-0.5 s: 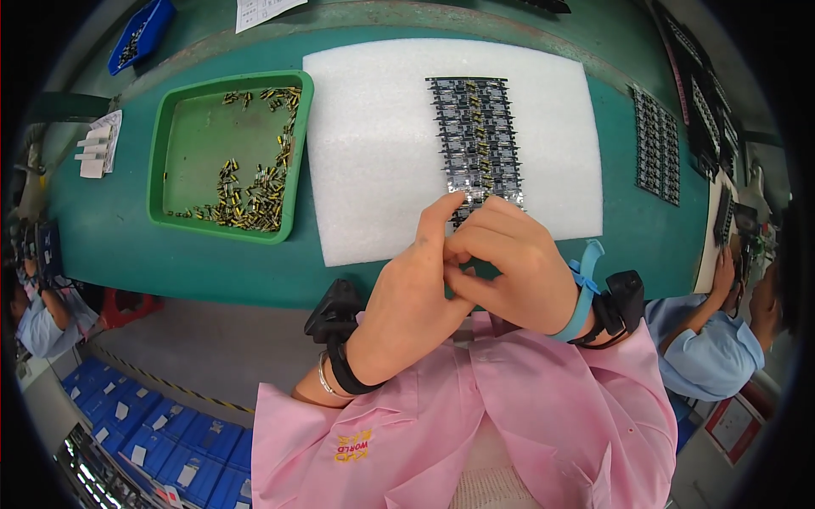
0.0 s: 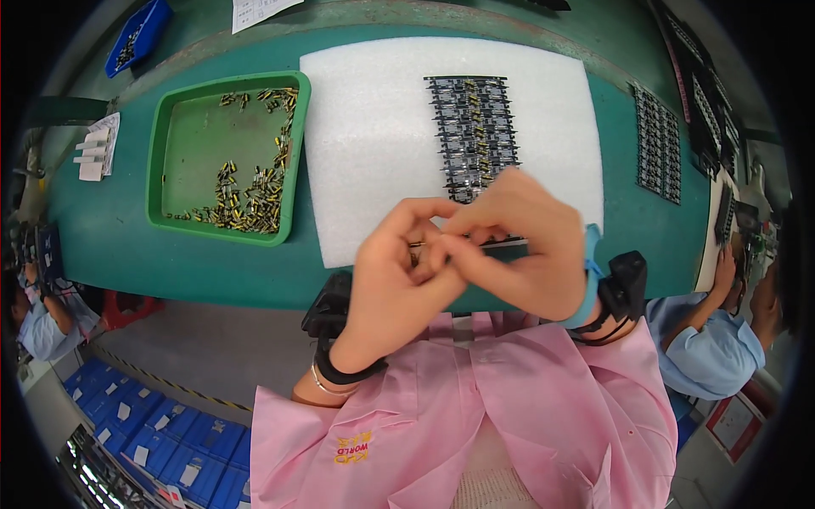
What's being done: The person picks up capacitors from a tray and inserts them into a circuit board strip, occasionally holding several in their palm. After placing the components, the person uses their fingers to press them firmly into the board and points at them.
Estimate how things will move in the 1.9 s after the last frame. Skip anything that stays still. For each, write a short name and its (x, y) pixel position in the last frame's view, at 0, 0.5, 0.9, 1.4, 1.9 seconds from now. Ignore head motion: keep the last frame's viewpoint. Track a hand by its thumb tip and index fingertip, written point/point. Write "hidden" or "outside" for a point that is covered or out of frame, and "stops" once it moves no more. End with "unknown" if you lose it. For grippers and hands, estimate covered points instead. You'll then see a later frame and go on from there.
small black and yellow capacitor: hidden hidden hidden (481, 291) (489, 276)
bunch of black and yellow capacitors: (415, 252) (404, 272) (424, 270) (433, 289) hidden
left hand: (441, 256)/(438, 199) (359, 238)/(430, 208) (386, 240)/(448, 221) (462, 292)/(471, 295) (465, 283)/(471, 276)
right hand: (456, 249)/(456, 236) (425, 288)/(418, 267) (447, 291)/(454, 274) (477, 300)/(488, 277) (498, 275)/(501, 262)

